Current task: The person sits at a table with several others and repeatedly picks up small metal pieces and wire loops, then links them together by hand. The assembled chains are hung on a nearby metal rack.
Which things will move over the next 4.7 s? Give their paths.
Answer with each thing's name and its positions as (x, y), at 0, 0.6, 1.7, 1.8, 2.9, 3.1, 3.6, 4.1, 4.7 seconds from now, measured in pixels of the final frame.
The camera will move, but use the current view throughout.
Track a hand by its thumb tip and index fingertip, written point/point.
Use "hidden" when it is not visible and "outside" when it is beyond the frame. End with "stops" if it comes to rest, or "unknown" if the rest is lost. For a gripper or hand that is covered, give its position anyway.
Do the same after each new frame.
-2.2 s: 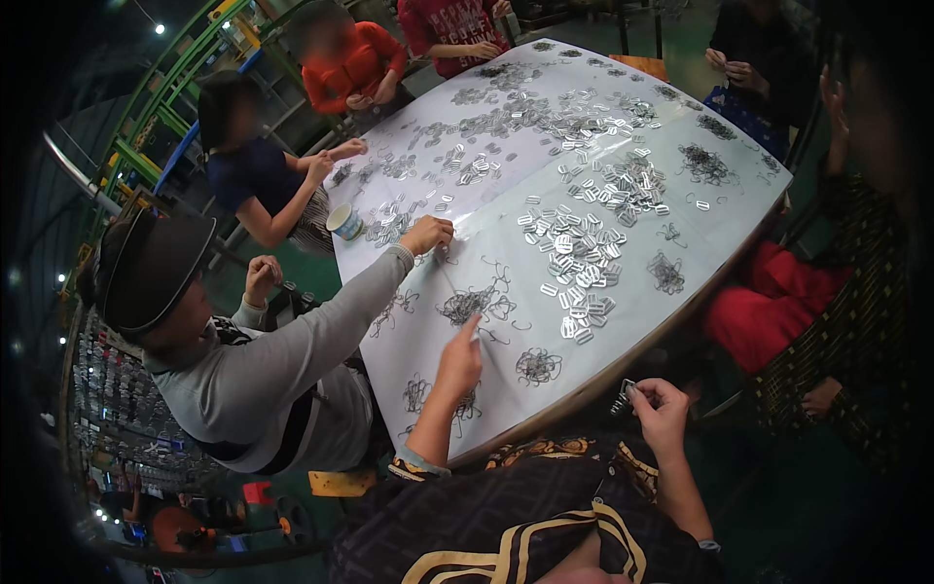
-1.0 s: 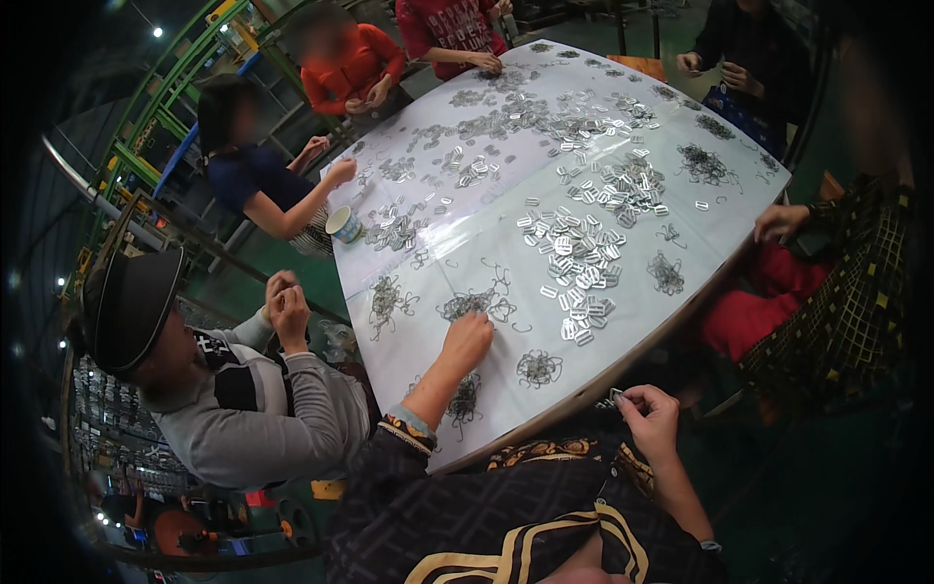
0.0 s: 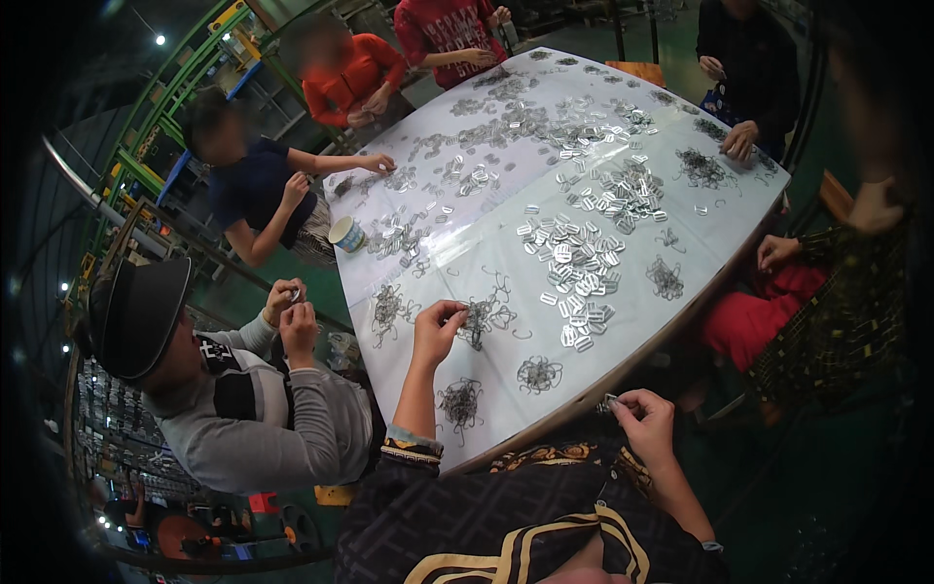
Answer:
silver slotted metal buckle: hidden hidden hidden hidden (589, 339) (587, 341) (593, 348) (600, 374) hidden
thin wire hook: (470, 314) (473, 312) (605, 405) (605, 406) hidden hidden hidden hidden hidden
left hand: (465, 315)/(464, 312) (472, 315)/(470, 309) (598, 410)/(594, 404) (599, 410)/(595, 405) (600, 414)/(599, 408) (599, 411)/(598, 406) (604, 408)/(601, 403) (600, 399)/(594, 394) (563, 377)/(561, 366)
right hand: (615, 403)/(619, 402) (616, 404)/(620, 403) (611, 415)/(615, 407) (612, 415)/(615, 407) (586, 350)/(587, 333) (586, 349)/(589, 333) (593, 352)/(598, 340) (606, 370)/(607, 368) (620, 391)/(623, 385)

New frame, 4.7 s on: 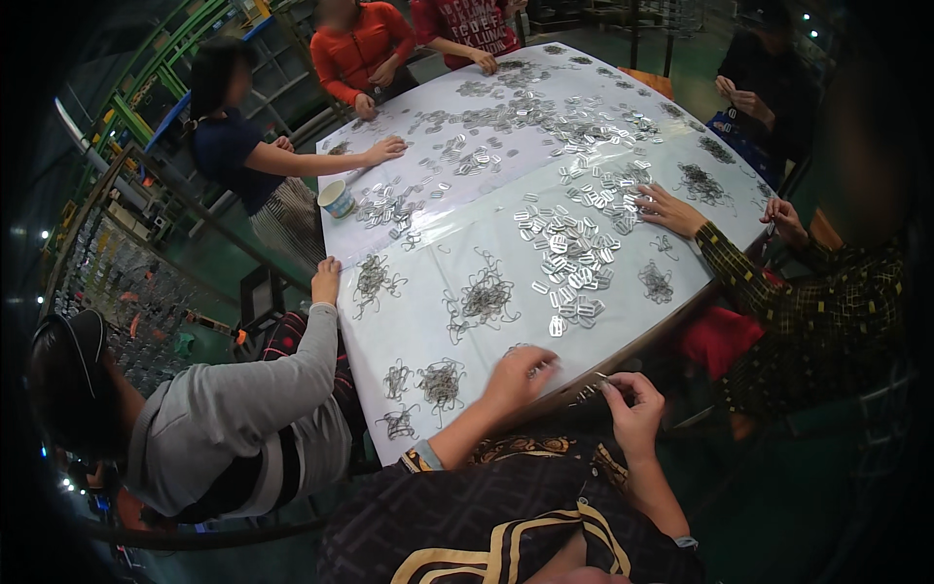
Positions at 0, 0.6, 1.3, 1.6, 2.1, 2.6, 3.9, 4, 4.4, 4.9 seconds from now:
chain of metal buckles and wire hooks: (590, 388) (619, 382) (606, 391) (609, 388) (603, 390) (608, 388) (606, 392) (604, 393) (598, 398) (598, 397)
thin wire hook: hidden hidden hidden hidden hidden hidden (458, 325) (459, 323) (470, 309) (599, 389)
left hand: (548, 367)/(547, 355) (477, 352)/(468, 350) (470, 337)/(466, 337) (465, 334)/(465, 326) (457, 320)/(458, 305) (447, 334)/(447, 330) (452, 326)/(453, 327) (452, 325)/(451, 326) (480, 315)/(475, 312) (590, 393)/(591, 385)
right hand: (607, 386)/(610, 381) (630, 385)/(634, 382) (624, 391)/(627, 387) (621, 390)/(624, 387) (619, 390)/(622, 387) (619, 391)/(622, 387) (619, 395)/(623, 392) (617, 394)/(621, 391) (611, 397)/(615, 393) (605, 400)/(609, 393)

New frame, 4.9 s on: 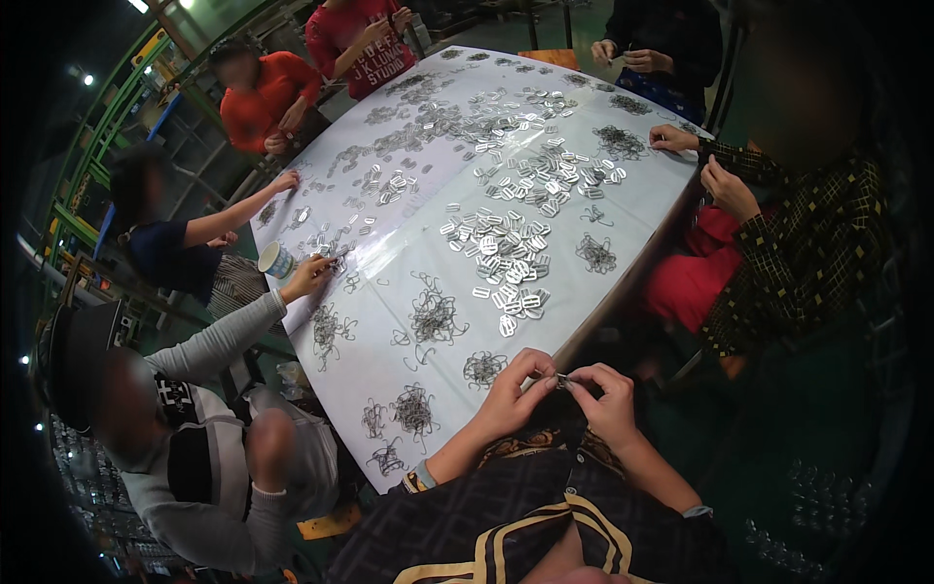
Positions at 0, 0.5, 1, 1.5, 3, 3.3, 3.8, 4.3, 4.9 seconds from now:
silver slotted metal buckle: hidden hidden (534, 303) (558, 352) hidden hidden hidden hidden hidden
thin wire hook: hidden hidden hidden hidden (431, 351) (529, 367) (565, 370) hidden hidden
left hand: (553, 383)/(551, 375) (545, 382)/(546, 378) (551, 389)/(550, 386) (552, 376)/(551, 371) (431, 340)/(430, 340) (520, 368)/(520, 366) (560, 376)/(558, 368) (556, 383)/(559, 375) (556, 391)/(560, 382)
right hand: (571, 385)/(573, 377) (569, 352)/(569, 345) (536, 305)/(539, 295) (559, 349)/(562, 350) (577, 367)/(582, 365) (567, 373)/(570, 368) (570, 379)/(572, 373) (580, 345)/(582, 340) (544, 315)/(547, 302)

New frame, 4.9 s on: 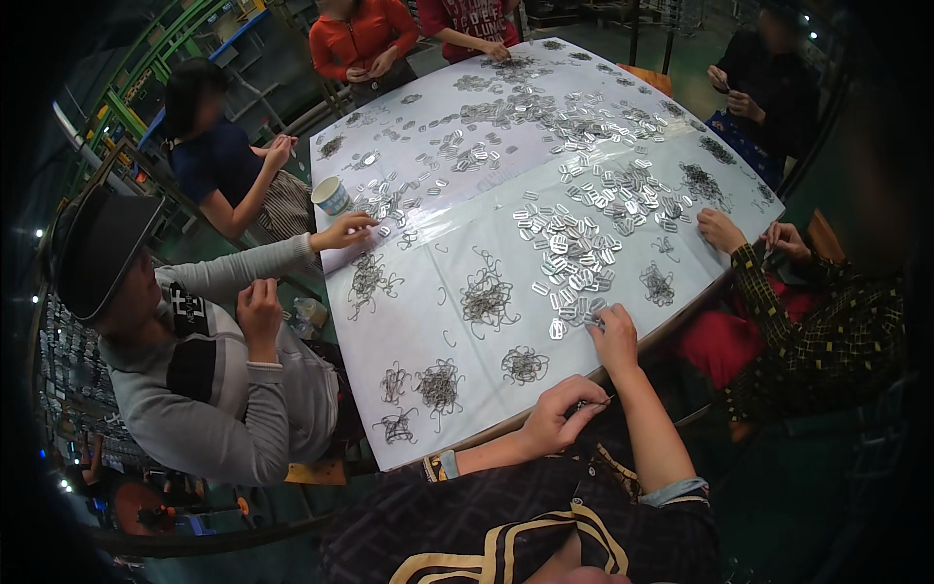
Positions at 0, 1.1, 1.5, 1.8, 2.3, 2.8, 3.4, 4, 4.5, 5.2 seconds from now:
chain of metal buckles and wire hooks: (601, 401) (601, 380) (606, 381) (607, 382) (618, 381) (629, 379) (596, 397) hidden hidden (616, 375)
silver slotted metal buckle: (595, 321) (605, 368) hidden hidden hidden hidden hidden hidden hidden hidden
silver slotted metal buckle: hidden hidden hidden hidden hidden hidden hidden hidden (582, 296) (618, 363)
thin wire hook: hidden hidden hidden hidden (448, 336) (504, 338) (596, 390) hidden hidden hidden
left hand: (592, 407)/(599, 399) (592, 393)/(593, 386) (592, 395)/(592, 387) (589, 398)/(592, 388) (441, 345)/(444, 344) (503, 342)/(504, 337) (588, 396)/(590, 390) (590, 416)/(598, 409) (602, 415)/(609, 409) (604, 397)/(605, 389)
right hand: (590, 328)/(597, 317) (611, 372)/(611, 361) (616, 380)/(619, 369) (619, 383)/(620, 370) (632, 381)/(636, 370) (639, 381)/(644, 371) (603, 405)/(608, 388) (570, 320)/(571, 313) (580, 309)/(583, 308) (624, 365)/(626, 364)

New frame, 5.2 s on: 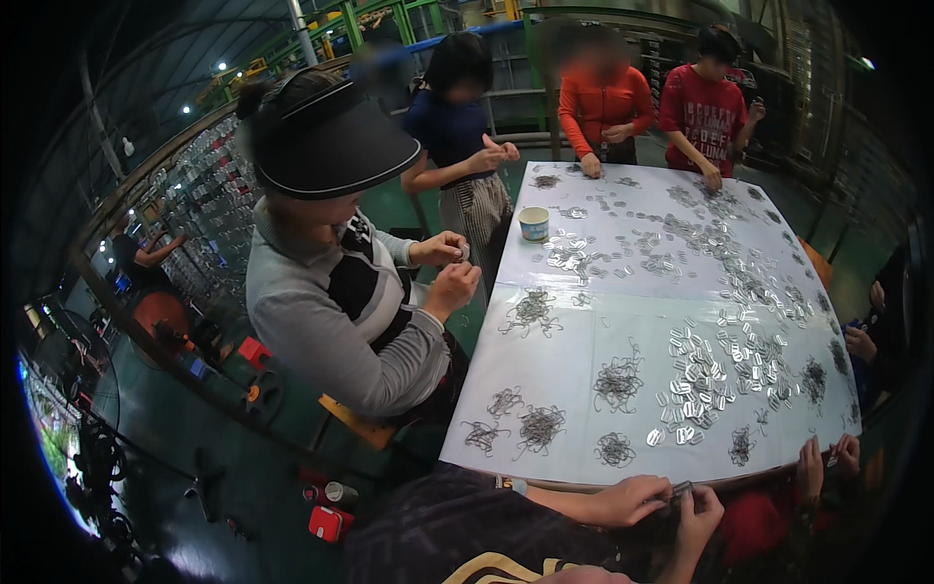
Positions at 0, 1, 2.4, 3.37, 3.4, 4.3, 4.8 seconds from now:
chain of metal buckles and wire hooks: (676, 495) (679, 502) (668, 517) (661, 517) (661, 516) (668, 496) (662, 501)
thin wire hook: hidden hidden hidden (620, 394) (620, 392) (676, 485) hidden
left hand: (658, 506)/(663, 500) (664, 515)/(667, 504) (638, 463)/(644, 458) (614, 411)/(612, 410) (614, 410)/(613, 409) (666, 487)/(668, 482) (661, 499)/(666, 496)
right hand: (685, 492)/(686, 491) (679, 503)/(682, 498) (689, 520)/(691, 521) (673, 517)/(678, 516) (672, 516)/(678, 516) (667, 500)/(674, 497) (675, 481)/(682, 475)

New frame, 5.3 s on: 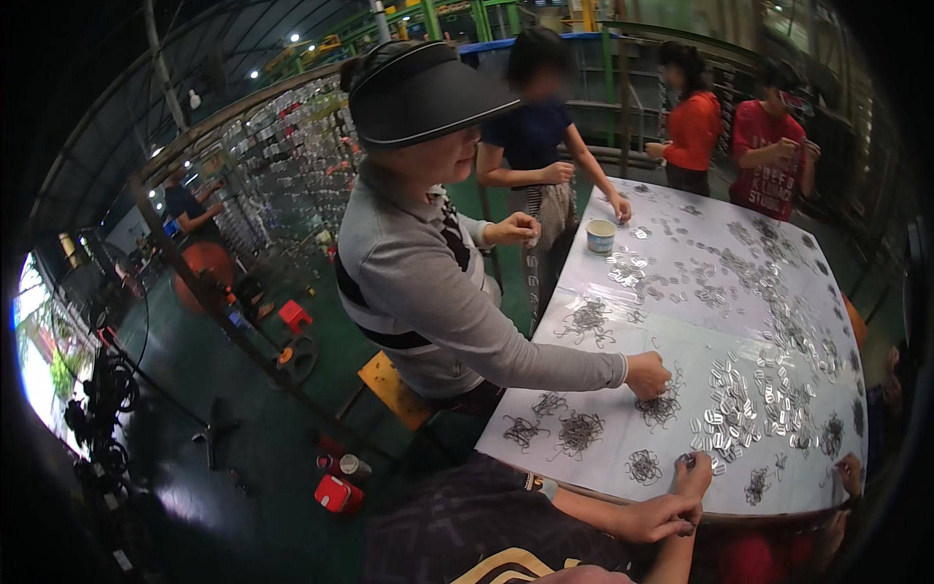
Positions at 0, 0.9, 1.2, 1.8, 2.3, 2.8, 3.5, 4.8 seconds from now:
chain of metal buckles and wire hooks: (686, 520) (715, 513) (719, 510) (718, 516) (704, 527) (694, 540) (713, 538) (698, 528)
silver slotted metal buckle: (689, 460) (721, 504) (724, 503) (727, 506) hidden hidden hidden hidden
left hand: (685, 528)/(690, 523) (698, 533)/(700, 525) (702, 524)/(703, 516) (697, 522)/(700, 512) (685, 519)/(694, 508) (640, 426)/(639, 425) (664, 409)/(660, 410) (722, 517)/(725, 498)
right hand: (678, 466)/(690, 453) (717, 508)/(727, 496) (725, 508)/(729, 497) (725, 511)/(738, 500) (730, 524)/(741, 514) (725, 539)/(732, 533) (737, 536)/(749, 527) (712, 529)/(735, 512)

